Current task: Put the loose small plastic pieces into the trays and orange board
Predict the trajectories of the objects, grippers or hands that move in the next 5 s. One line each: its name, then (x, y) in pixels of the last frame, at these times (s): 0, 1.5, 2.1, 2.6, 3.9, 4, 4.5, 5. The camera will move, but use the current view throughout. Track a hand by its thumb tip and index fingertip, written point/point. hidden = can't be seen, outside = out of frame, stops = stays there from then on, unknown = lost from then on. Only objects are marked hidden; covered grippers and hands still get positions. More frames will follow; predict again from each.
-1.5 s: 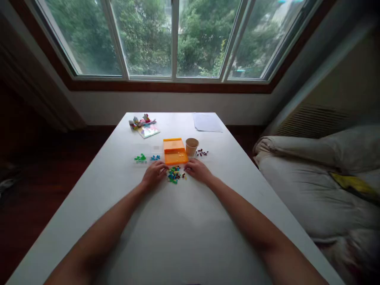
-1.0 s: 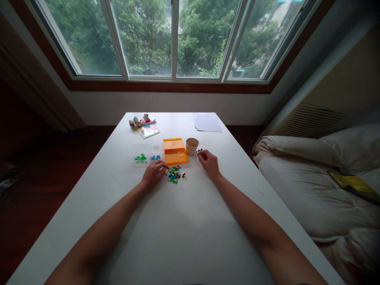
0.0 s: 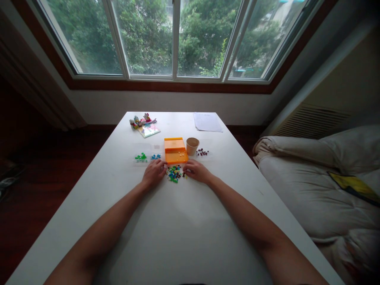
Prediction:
small pale plastic piece: (183, 169) (186, 160) hidden hidden hidden hidden hidden hidden
small pale plastic piece: hidden hidden hidden (178, 169) (183, 158) (183, 158) hidden hidden
right hand: (186, 172)/(184, 173) (188, 162)/(186, 161) (182, 172)/(179, 170) (180, 173)/(180, 173) (187, 161)/(186, 155) (187, 161)/(185, 157) (181, 168)/(176, 165) (183, 169)/(181, 169)

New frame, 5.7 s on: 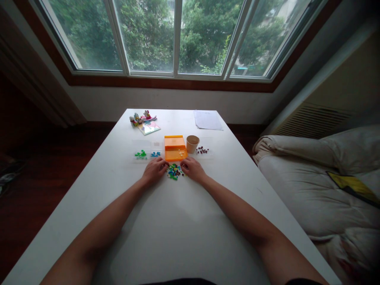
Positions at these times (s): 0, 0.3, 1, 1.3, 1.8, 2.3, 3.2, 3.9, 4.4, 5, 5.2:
small pale plastic piece: (181, 165) (183, 163) (187, 153) (188, 154) hidden hidden hidden hidden hidden hidden hidden
small dark plastic piece: hidden hidden hidden hidden hidden hidden (183, 164) (187, 160) (199, 150) hidden hidden
right hand: (183, 167)/(182, 167) (184, 164)/(183, 165) (190, 156)/(189, 152) (190, 156)/(188, 154) (186, 163)/(183, 163) (186, 164)/(183, 164) (185, 164)/(182, 164) (189, 161)/(187, 160) (202, 151)/(200, 149) (192, 158)/(190, 157) (192, 159)/(190, 158)

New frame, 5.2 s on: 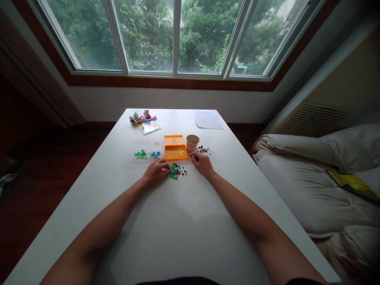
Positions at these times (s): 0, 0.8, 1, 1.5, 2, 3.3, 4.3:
small blue plastic piece: hidden hidden hidden (170, 166) (167, 164) (155, 153) hidden
left hand: (169, 171)/(169, 170) (166, 165)/(167, 165) (169, 167)/(171, 165) (169, 168)/(173, 166) (167, 165)/(170, 165) (156, 157)/(156, 150) (175, 180)/(175, 179)

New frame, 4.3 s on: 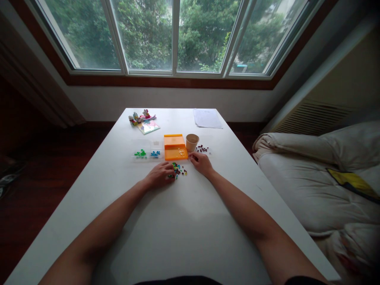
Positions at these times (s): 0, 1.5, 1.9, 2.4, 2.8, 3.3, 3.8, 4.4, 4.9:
small green plastic piece: hidden hidden hidden hidden hidden (173, 172) (172, 170) (164, 162) (137, 151)
right hand: (191, 158)/(189, 157) (191, 158)/(189, 157) (191, 158)/(189, 157) (191, 158)/(189, 157) (191, 158)/(189, 157) (191, 158)/(189, 157) (191, 158)/(189, 157) (188, 162)/(186, 162) (186, 167)/(184, 168)

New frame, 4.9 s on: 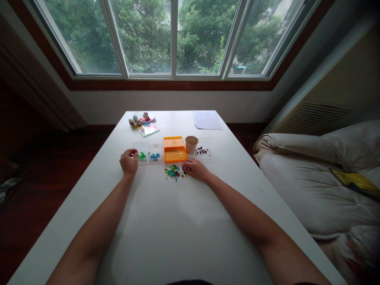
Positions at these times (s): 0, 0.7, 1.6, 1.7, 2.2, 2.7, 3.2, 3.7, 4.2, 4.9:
small blue plastic piece: hidden hidden hidden hidden hidden (167, 170) (167, 170) (156, 157) (157, 158) hidden
left hand: (137, 152)/(137, 151) (138, 153)/(139, 152) (150, 158)/(153, 157) (153, 160)/(156, 160) (164, 170)/(167, 171) (166, 173)/(168, 172) (166, 173)/(168, 174) (156, 157)/(156, 157) (156, 160)/(158, 159) (166, 167)/(168, 167)
right hand: (185, 169)/(183, 170) (189, 161)/(189, 161) (189, 160)/(186, 159) (184, 166)/(181, 165) (181, 170)/(179, 169) (183, 168)/(178, 169) (183, 168)/(178, 169) (183, 168)/(178, 168) (182, 169)/(178, 169) (182, 167)/(181, 168)

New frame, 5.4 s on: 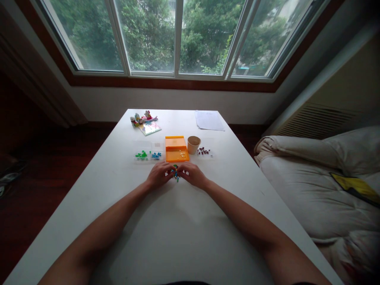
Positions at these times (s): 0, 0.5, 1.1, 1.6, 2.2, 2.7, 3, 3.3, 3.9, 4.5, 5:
small teal plastic piece: (175, 167) (175, 167) (153, 156) (153, 155) hidden hidden hidden hidden hidden hidden hidden
small pale plastic piece: hidden hidden hidden hidden hidden hidden (176, 172) (179, 168) (187, 159) hidden hidden
left hand: (175, 173)/(176, 173) (175, 172)/(176, 172) (155, 157)/(155, 156) (156, 157)/(155, 156) (162, 163)/(165, 161) (163, 165)/(165, 164) stops
right hand: (178, 173)/(178, 174) (178, 173)/(178, 173) (177, 177)/(176, 176) (177, 178)/(176, 178) (175, 179)/(175, 178) (180, 178)/(177, 178) (179, 177)/(178, 178) (180, 171)/(179, 171) (187, 159)/(189, 158) (175, 172)/(173, 171) (169, 178)/(168, 178)

